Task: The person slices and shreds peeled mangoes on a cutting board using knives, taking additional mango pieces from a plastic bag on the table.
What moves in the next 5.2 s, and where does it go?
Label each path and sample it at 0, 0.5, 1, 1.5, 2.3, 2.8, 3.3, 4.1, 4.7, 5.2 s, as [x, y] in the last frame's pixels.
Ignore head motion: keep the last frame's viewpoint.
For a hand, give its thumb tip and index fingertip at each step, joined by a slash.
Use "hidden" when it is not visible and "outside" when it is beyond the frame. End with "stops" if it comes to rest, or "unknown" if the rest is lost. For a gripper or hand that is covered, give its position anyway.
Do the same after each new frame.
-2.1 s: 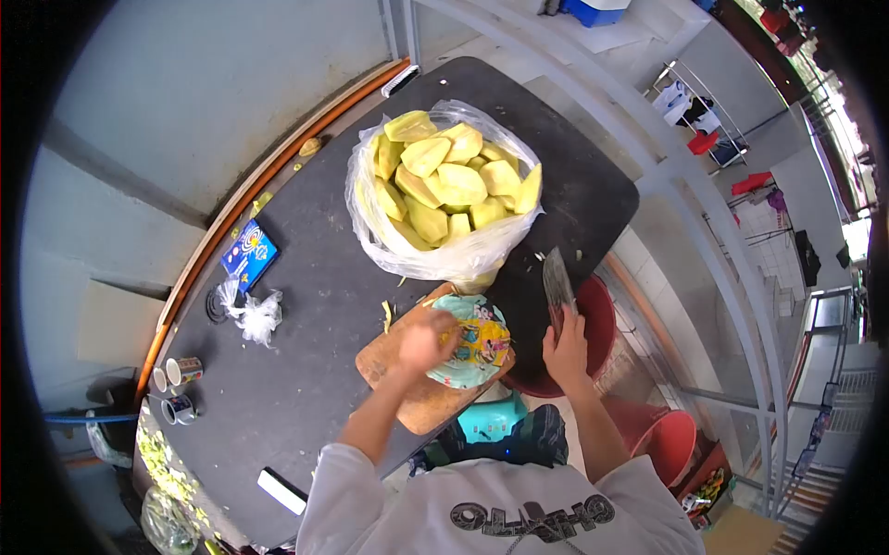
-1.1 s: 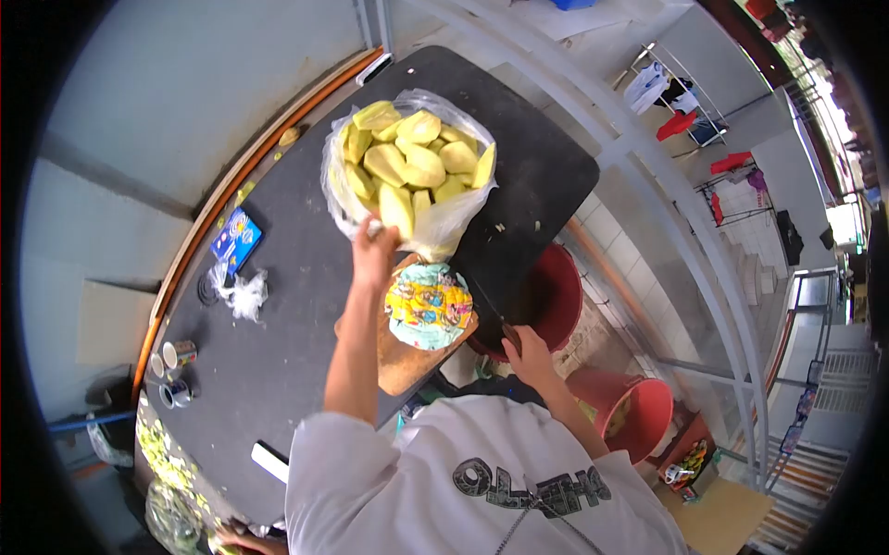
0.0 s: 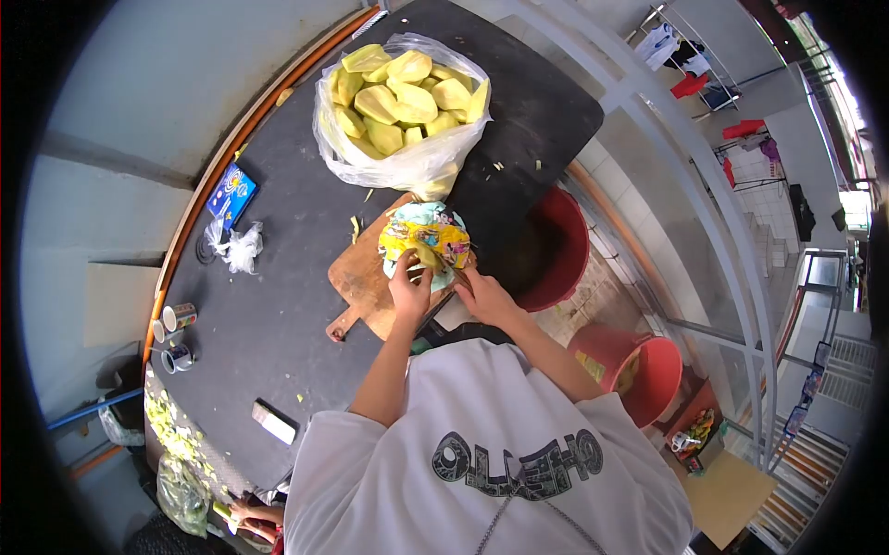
kitchen knife: [447, 269] [440, 262] [437, 263] stops

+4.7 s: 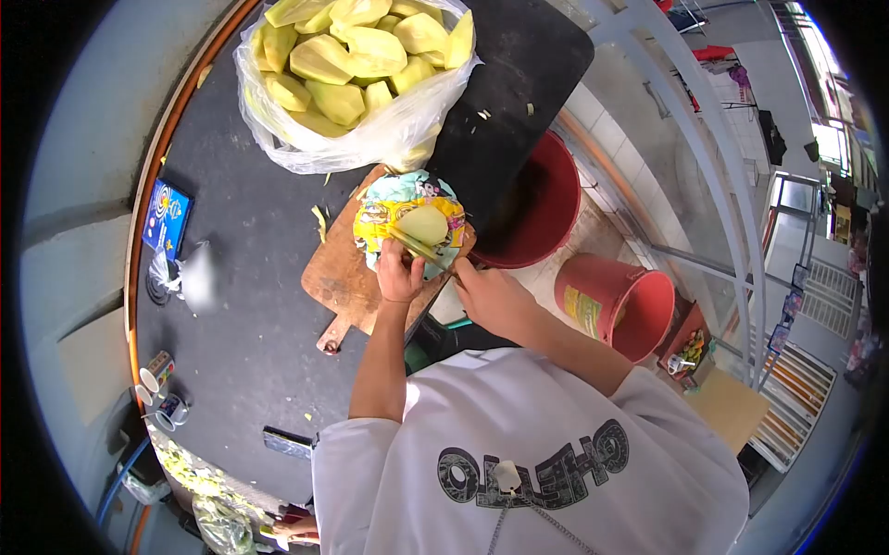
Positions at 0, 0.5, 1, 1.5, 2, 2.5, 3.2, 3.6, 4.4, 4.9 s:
kitchen knife: [432, 257] [427, 251] [434, 262] [426, 253] [430, 255] [516, 239] [528, 248] [500, 250] [438, 240] [431, 245]
left hand: [425, 254]/[405, 239] [423, 254]/[406, 239] [425, 255]/[406, 241] [419, 250]/[405, 240] [418, 252]/[403, 240] [456, 240]/[431, 213] [447, 251]/[440, 225] [434, 272]/[448, 241] [424, 273]/[426, 250] [423, 276]/[426, 242]
right hand: [458, 289]/[466, 275] [446, 269]/[452, 259] [455, 288]/[465, 278] [439, 265]/[446, 254] [447, 273]/[455, 262] [523, 263]/[531, 251] [535, 271]/[542, 260] [511, 273]/[522, 263] [465, 261]/[477, 248] [458, 267]/[468, 251]

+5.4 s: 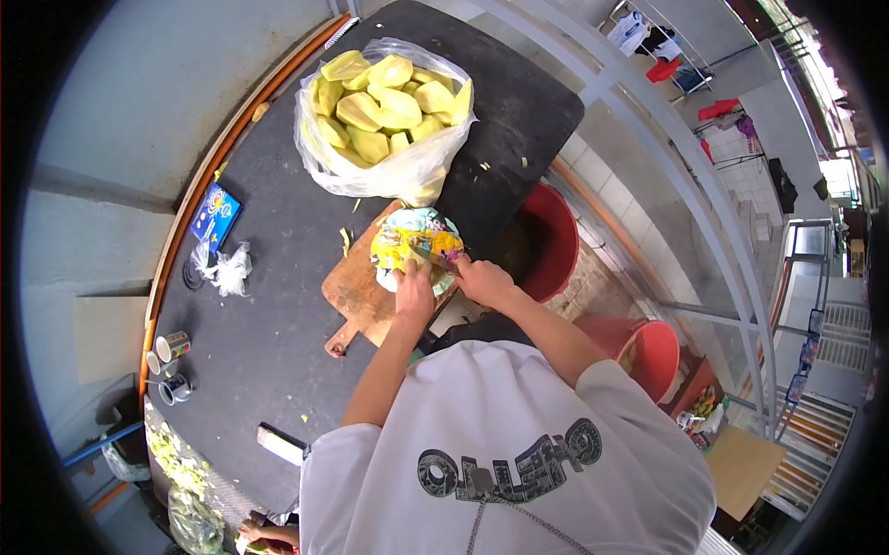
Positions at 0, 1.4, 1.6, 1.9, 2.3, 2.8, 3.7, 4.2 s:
kitchen knife: [438, 259] [429, 265] [430, 265] [423, 267] [437, 269] [422, 267] [429, 275] [430, 276]
right hand: [455, 277]/[465, 267] [448, 285]/[453, 273] [446, 285]/[455, 274] [444, 282]/[449, 270] [452, 289]/[460, 284] [445, 280]/[454, 275] [445, 291]/[453, 285] [448, 296]/[455, 287]

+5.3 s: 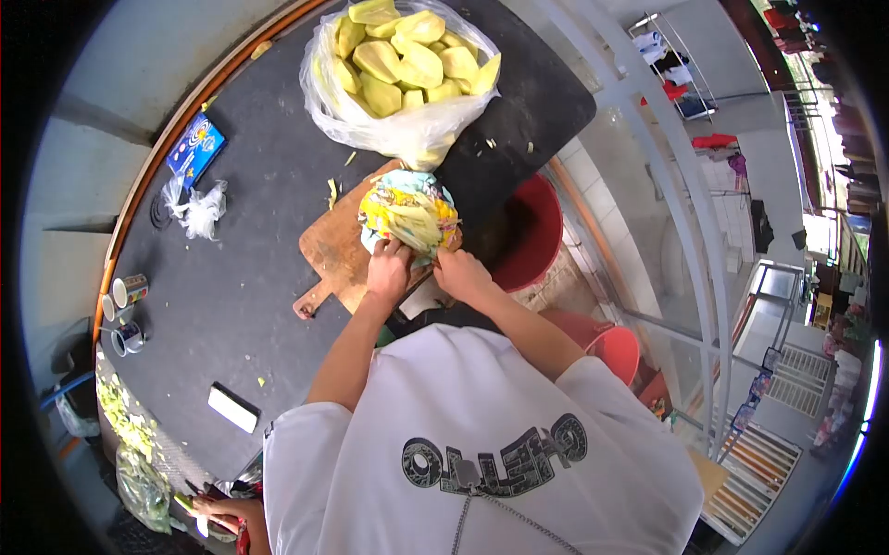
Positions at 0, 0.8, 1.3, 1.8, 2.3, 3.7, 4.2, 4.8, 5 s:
kitchen knife: [421, 251] [414, 246] [414, 249] [413, 251] [412, 249] [405, 249] [402, 250] [532, 261] [537, 267]
colorful cartoon-print cloth: [408, 215] [408, 215] [408, 215] [408, 215] [408, 215] [408, 215] [408, 215] [417, 218] [450, 220]
peeled mango piece: [411, 226] [412, 227] [411, 227] [411, 227] [411, 226] [409, 227] [408, 228] [417, 228] [454, 229]
left hand: [410, 255]/[410, 249] [413, 260]/[408, 253] [408, 263]/[408, 255] [410, 265]/[409, 256] [413, 265]/[407, 255] [394, 263]/[396, 253] [392, 265]/[393, 257] [395, 241]/[384, 203] [429, 237]/[424, 198]
right hand: [437, 267]/[444, 259] [431, 269]/[439, 262] [429, 272]/[438, 265] [430, 274]/[438, 268] [428, 273]/[437, 268] [422, 265]/[431, 262] [420, 271]/[428, 271] [529, 284]/[536, 289] [533, 289]/[539, 294]

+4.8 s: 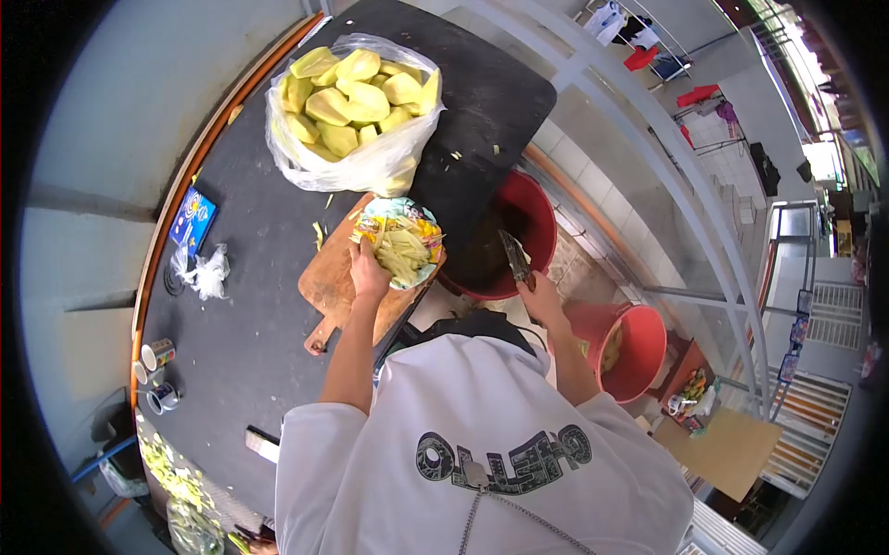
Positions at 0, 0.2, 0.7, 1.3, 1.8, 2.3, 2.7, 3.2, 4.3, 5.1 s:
kitchen knife: [517, 259] [527, 264] [562, 255] [538, 251] [528, 247] [555, 257] [572, 285] [550, 264] [444, 278] [316, 317]
colorful cartoon-print cloth: [399, 243] [430, 238] [515, 232] [477, 218] [405, 237] [394, 243] stops
peeled mango piece: [400, 253] [435, 246] hidden hidden hidden hidden hidden hidden hidden hidden
left hand: [382, 268]/[365, 236] [413, 258]/[401, 223] [515, 222]/[513, 181] [490, 198]/[477, 159] [367, 271]/[353, 262] [504, 270]/[538, 257] [506, 256]/[546, 234] [506, 268]/[512, 261] [403, 252]/[404, 254] [327, 323]/[329, 323]
right hand: [518, 283]/[528, 286] [524, 287]/[533, 290] [547, 277]/[554, 284] [527, 263]/[535, 266] [518, 272]/[526, 263] [527, 284]/[537, 269] [548, 311]/[555, 298] [531, 293]/[539, 274] [477, 297]/[471, 276] [427, 294]/[420, 277]

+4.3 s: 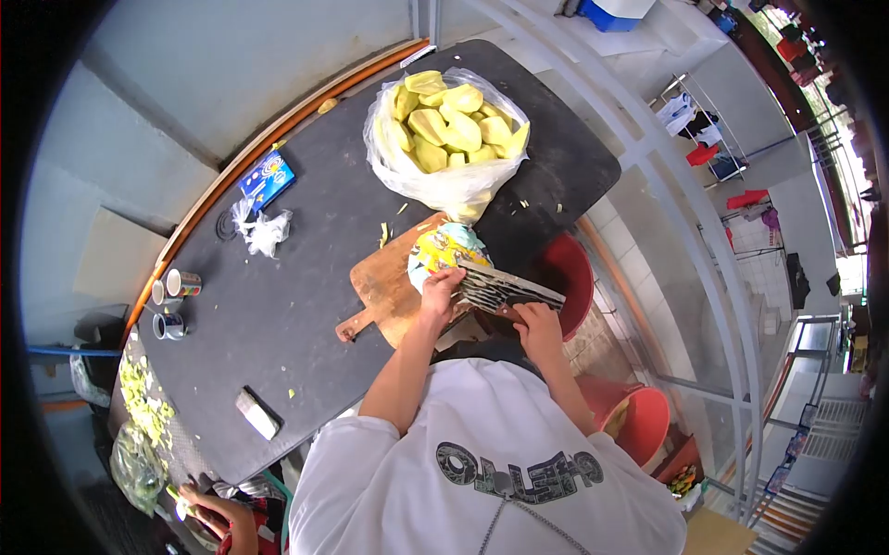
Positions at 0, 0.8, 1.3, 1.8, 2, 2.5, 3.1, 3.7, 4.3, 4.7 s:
kitchen knife: [506, 289] [376, 293] [246, 395] [242, 430] [245, 433] stops
left hand: [462, 269]/[462, 272] [367, 314]/[368, 314] [252, 416]/[253, 406] [252, 436]/[261, 445] [257, 437]/[263, 447] [264, 445]/[267, 452] [263, 447]/[256, 445] [250, 412]/[250, 413] [347, 273]/[346, 275] [380, 235]/[380, 233]
right hand: [516, 327]/[516, 307] [474, 311]/[473, 293] [513, 316]/[516, 306] [515, 317]/[519, 309] [515, 318]/[519, 312] [516, 322]/[520, 316] [512, 320]/[516, 316] [512, 322]/[516, 320] [511, 320]/[514, 318] [530, 340]/[531, 341]

